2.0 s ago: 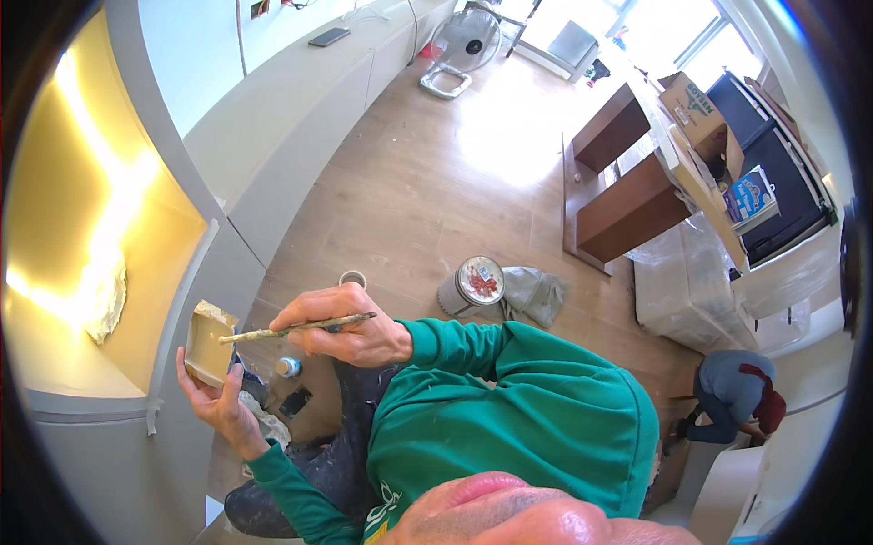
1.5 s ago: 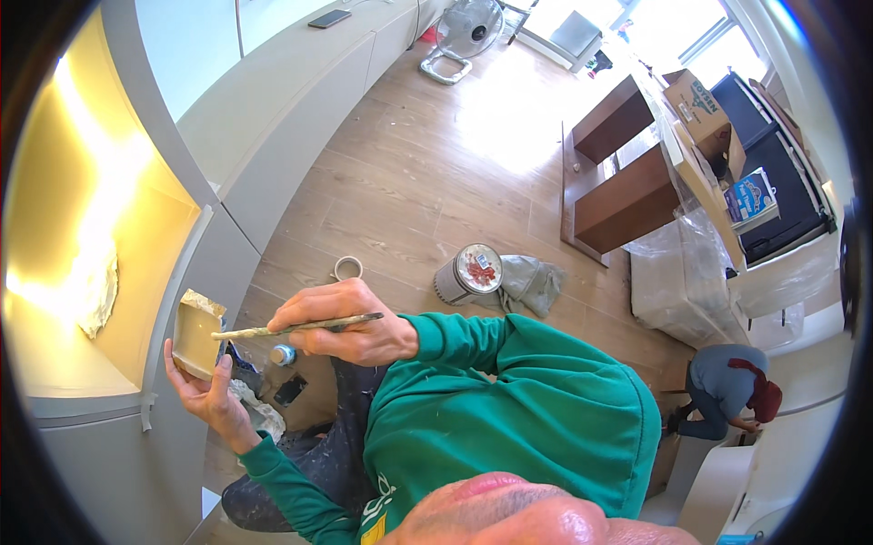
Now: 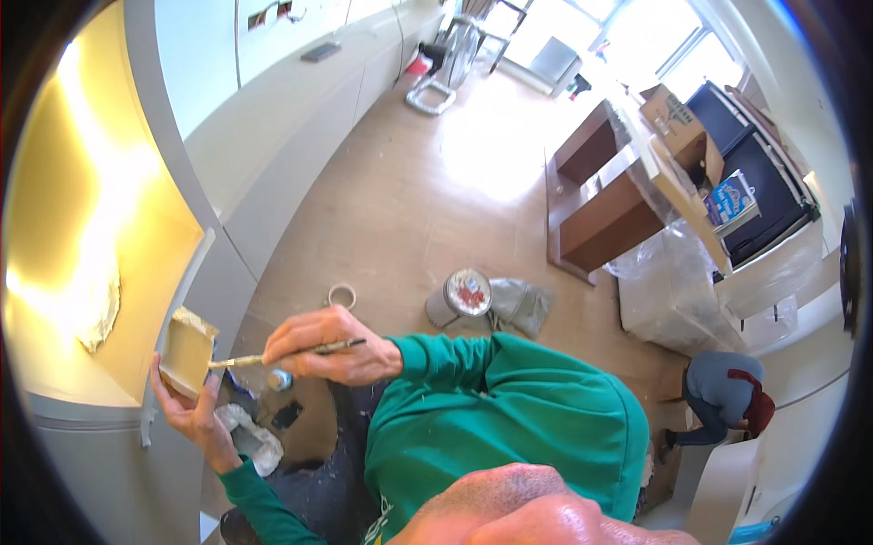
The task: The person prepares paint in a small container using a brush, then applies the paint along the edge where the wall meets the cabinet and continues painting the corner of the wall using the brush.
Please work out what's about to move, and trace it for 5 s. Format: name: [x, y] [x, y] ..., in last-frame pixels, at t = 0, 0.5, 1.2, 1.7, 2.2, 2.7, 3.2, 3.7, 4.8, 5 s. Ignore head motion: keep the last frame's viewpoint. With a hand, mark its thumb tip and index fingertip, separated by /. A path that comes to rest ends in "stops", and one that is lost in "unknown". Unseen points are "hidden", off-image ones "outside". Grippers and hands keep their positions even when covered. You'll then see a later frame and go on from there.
thin paintbrush: [288, 354] [277, 374] [282, 355] [281, 334] [278, 329] [304, 285] [307, 281] [277, 270] [228, 316] [217, 331]
small rectangular paint container: [187, 353] [188, 366] [185, 378] [175, 461] [156, 418] [126, 277] [128, 259] [136, 255] stops
left hand: [207, 383]/[156, 354] [209, 392]/[157, 365] [211, 400]/[157, 375] [205, 475]/[149, 457] [186, 427]/[133, 413] [146, 291]/[108, 281] [143, 272]/[111, 259] [155, 266]/[122, 258] [189, 481]/[169, 480] [224, 510]/[207, 517]
right hand: [290, 372]/[272, 365] [286, 384]/[263, 374] [309, 356]/[283, 351] [307, 306]/[287, 320] [300, 306]/[282, 318] [328, 270]/[309, 277] [330, 265]/[311, 272] [296, 260]/[279, 262] [237, 321]/[221, 313] [226, 333]/[211, 327]

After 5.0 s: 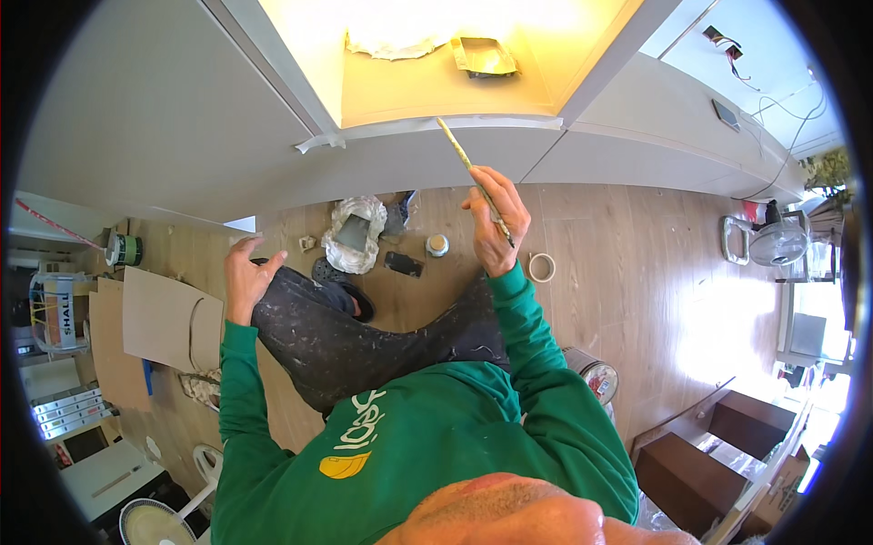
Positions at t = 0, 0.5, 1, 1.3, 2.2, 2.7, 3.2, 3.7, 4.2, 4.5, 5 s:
thin paintbrush: [477, 181] [522, 181] [430, 181] [430, 181] [582, 281] [796, 448] hidden hidden hidden hidden hidden
left hand: [279, 250]/[259, 234] [286, 263]/[264, 251] [283, 266]/[263, 253] [282, 266]/[264, 254] [321, 259]/[307, 230] [421, 343]/[402, 319] unknown
right hand: [480, 191]/[478, 172] [517, 189]/[519, 169] [427, 189]/[425, 170] [435, 192]/[432, 171] [604, 287]/[585, 277] [795, 461]/[795, 445] unknown

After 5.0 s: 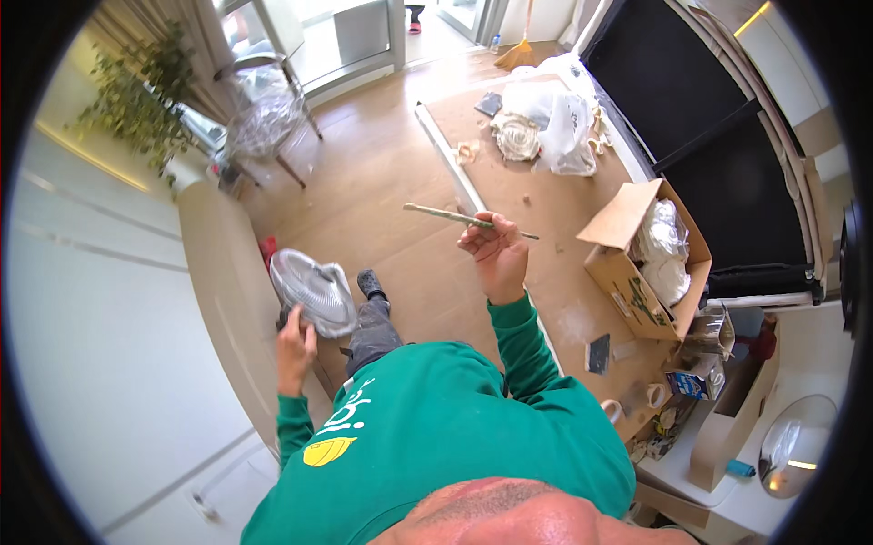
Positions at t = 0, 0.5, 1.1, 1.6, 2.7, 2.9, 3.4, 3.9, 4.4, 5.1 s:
thin paintbrush: [471, 221] [427, 94] [441, 17] outside outside outside outside outside outside outside
left hand: [313, 330]/[307, 309] [321, 104]/[323, 94] [288, 162]/[289, 168] [347, 68]/[346, 78] [424, 23]/[420, 27] [430, 16]/[427, 19] [418, 3]/[415, 9] [407, 5]/[394, 6] [395, 4]/[383, 6] [385, 5]/[377, 6]
right hand: [500, 219]/[480, 215] [448, 93]/[433, 91] [456, 17]/[446, 15] outside outside outside outside outside outside outside

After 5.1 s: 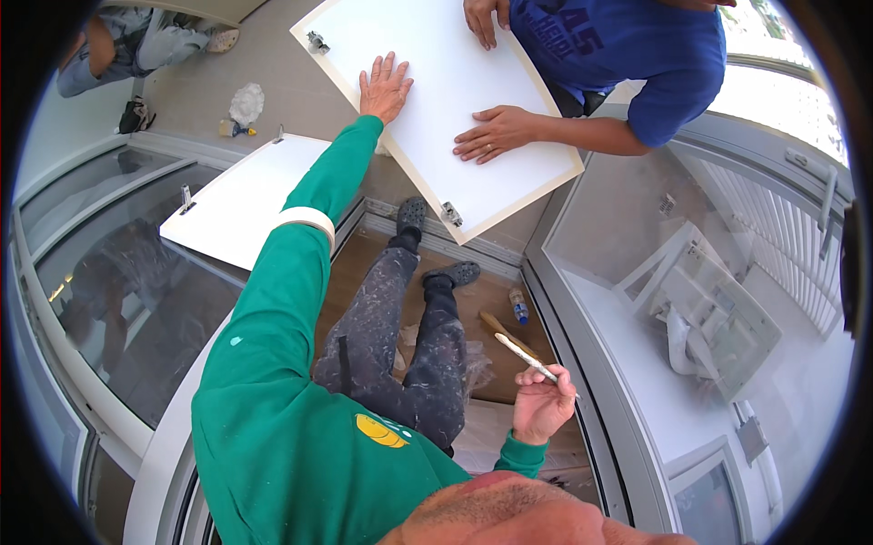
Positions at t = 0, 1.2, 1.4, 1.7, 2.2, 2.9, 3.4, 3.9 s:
left hand: [414, 82]/[404, 61] [408, 64]/[392, 40] [401, 67]/[390, 41] [413, 66]/[390, 37] [389, 73]/[390, 50] [404, 89]/[408, 72] [410, 90]/[411, 67] [407, 114]/[407, 92]
right hand: [567, 377]/[552, 370] [551, 372]/[536, 364] [551, 373]/[537, 365] [552, 370]/[538, 363] [555, 371]/[541, 362] [550, 376]/[536, 367] stops

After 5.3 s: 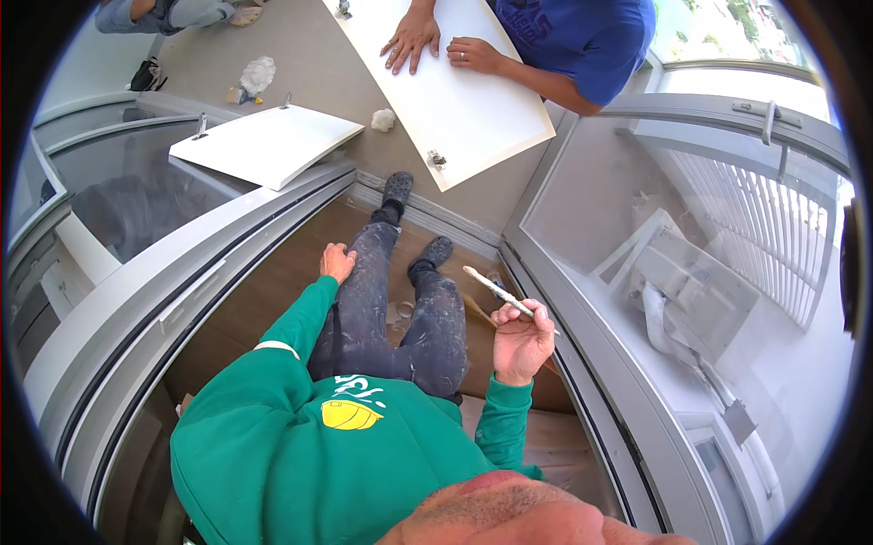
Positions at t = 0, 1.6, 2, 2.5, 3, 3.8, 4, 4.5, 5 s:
thin paintbrush: [510, 298] [222, 444] [259, 430] [281, 411] [281, 413] [282, 418] [278, 417] [271, 422] [265, 436]
left hand: [353, 253]/[345, 248] [274, 383]/[279, 381] [304, 381]/[305, 380] [299, 381]/[303, 380] [305, 382]/[312, 385] [318, 377]/[323, 377] [321, 377]/[326, 379] [327, 381]/[334, 386] [347, 343]/[349, 336]
right hand: [543, 312]/[526, 305] [222, 439]/[217, 439] [262, 423]/[252, 422] [291, 401]/[277, 402] unknown

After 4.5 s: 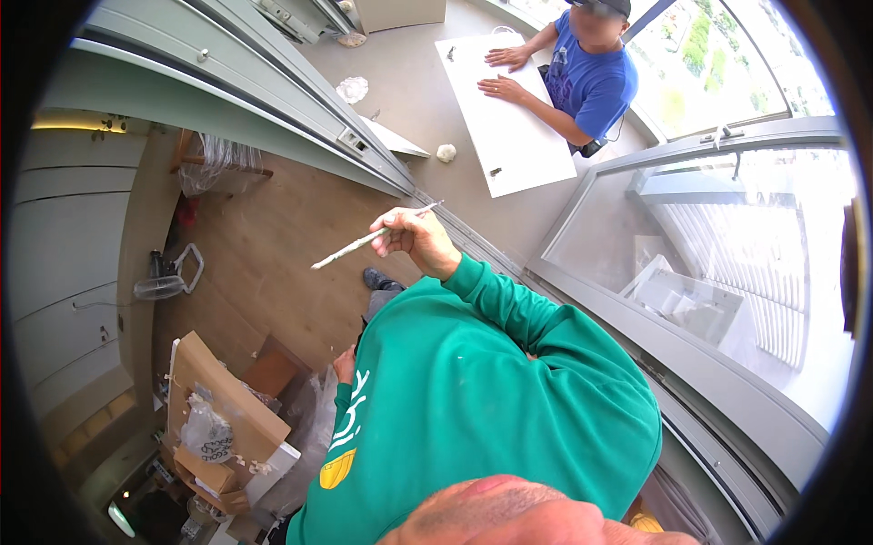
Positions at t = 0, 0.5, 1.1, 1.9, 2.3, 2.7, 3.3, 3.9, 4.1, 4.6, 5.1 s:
thin paintbrush: [378, 233] [365, 245] [354, 243] [212, 292] [173, 252] [115, 268] [100, 303] [103, 376] [108, 391] [113, 393] [108, 386]
left hand: [351, 344]/[355, 355] [394, 292]/[396, 289] unknown
right hand: [391, 218]/[375, 228] [376, 227]/[363, 238] [366, 227]/[353, 236] [214, 275]/[212, 283] [170, 236]/[171, 246] [110, 256]/[114, 265] [92, 289]/[95, 297] [98, 368]/[101, 374] [102, 384]/[106, 390] [109, 388]/[112, 393] [104, 381]/[106, 384]

